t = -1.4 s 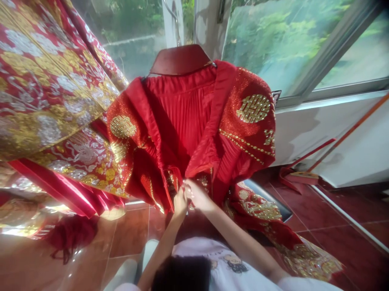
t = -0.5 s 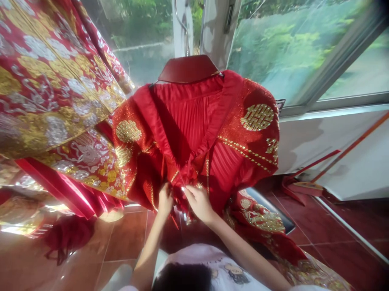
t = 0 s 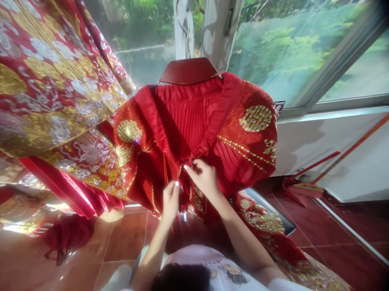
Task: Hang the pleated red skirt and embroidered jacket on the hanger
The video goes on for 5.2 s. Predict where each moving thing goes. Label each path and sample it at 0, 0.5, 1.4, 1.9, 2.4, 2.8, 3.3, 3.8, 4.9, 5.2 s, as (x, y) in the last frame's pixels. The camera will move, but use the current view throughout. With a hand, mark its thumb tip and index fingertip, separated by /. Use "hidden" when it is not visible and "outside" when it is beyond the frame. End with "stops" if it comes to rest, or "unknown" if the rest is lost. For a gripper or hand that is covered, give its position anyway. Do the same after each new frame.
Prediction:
pleated red skirt: (193, 158) (194, 158) (195, 161) (193, 159) (195, 161) (196, 161) (198, 162) (198, 163) (195, 166) (194, 168)
left hand: (178, 181)/(180, 192) (188, 193)/(193, 194) (180, 194)/(185, 199) (185, 178)/(185, 187) (185, 175)/(179, 171) (183, 185)/(181, 185) (188, 189)/(182, 189) (165, 193)/(162, 200) (102, 136)/(104, 138) (177, 145)/(172, 135)
right hand: (190, 167)/(192, 171) (184, 187)/(183, 190) (190, 189)/(187, 189) (192, 190)/(187, 194) (189, 188)/(187, 194) (189, 188)/(187, 194) (193, 193)/(193, 198) (200, 186)/(203, 195) unknown

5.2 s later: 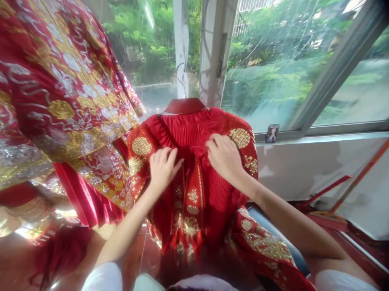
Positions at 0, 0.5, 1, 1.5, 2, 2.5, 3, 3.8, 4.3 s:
left hand: (178, 159)/(173, 151) (186, 158)/(184, 159) (194, 161)/(189, 160) (164, 140)/(150, 138) (163, 131)/(164, 132) (184, 138)/(184, 140) (170, 140)/(170, 142) (162, 125)/(159, 113) (153, 127)/(153, 117)
right hand: (210, 149)/(206, 148) (202, 150)/(196, 152) (193, 150)/(194, 149) (224, 133)/(223, 131) (195, 144)/(195, 131) (191, 134)/(183, 114) (208, 134)/(200, 115) (220, 122)/(218, 111) (226, 111)/(232, 121)

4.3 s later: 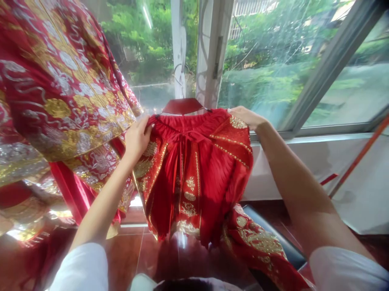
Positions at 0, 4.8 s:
pleated red skirt: (191, 176) (165, 180)
red jacket with gold embroidery: (258, 247) (29, 187)
right hand: (221, 112)/(226, 121) (62, 89)/(63, 99)

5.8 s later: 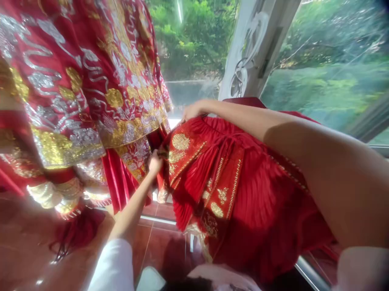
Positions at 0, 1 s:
pleated red skirt: (234, 190) (240, 180)
red jacket with gold embroidery: (162, 166) (178, 162)
left hand: (161, 155)/(159, 151) (195, 114)/(195, 110)
right hand: (187, 126)/(186, 126) (203, 105)/(203, 107)

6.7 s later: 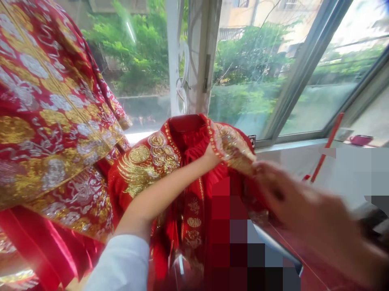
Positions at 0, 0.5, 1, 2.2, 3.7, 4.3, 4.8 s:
red jacket with gold embroidery: hidden (162, 178) (212, 182) (188, 186) (195, 185) (203, 176) (203, 185)

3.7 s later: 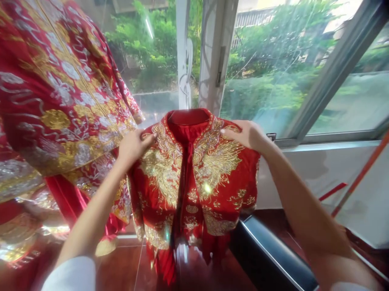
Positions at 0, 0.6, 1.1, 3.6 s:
red jacket with gold embroidery: (194, 174) (206, 168) (204, 175) (196, 158)
left hand: (154, 133)/(146, 139) (164, 196)/(163, 190) (195, 204)/(199, 201) unknown
right hand: (222, 129)/(226, 131) (218, 191)/(222, 182) (194, 195)/(199, 195) (197, 238)/(203, 239)

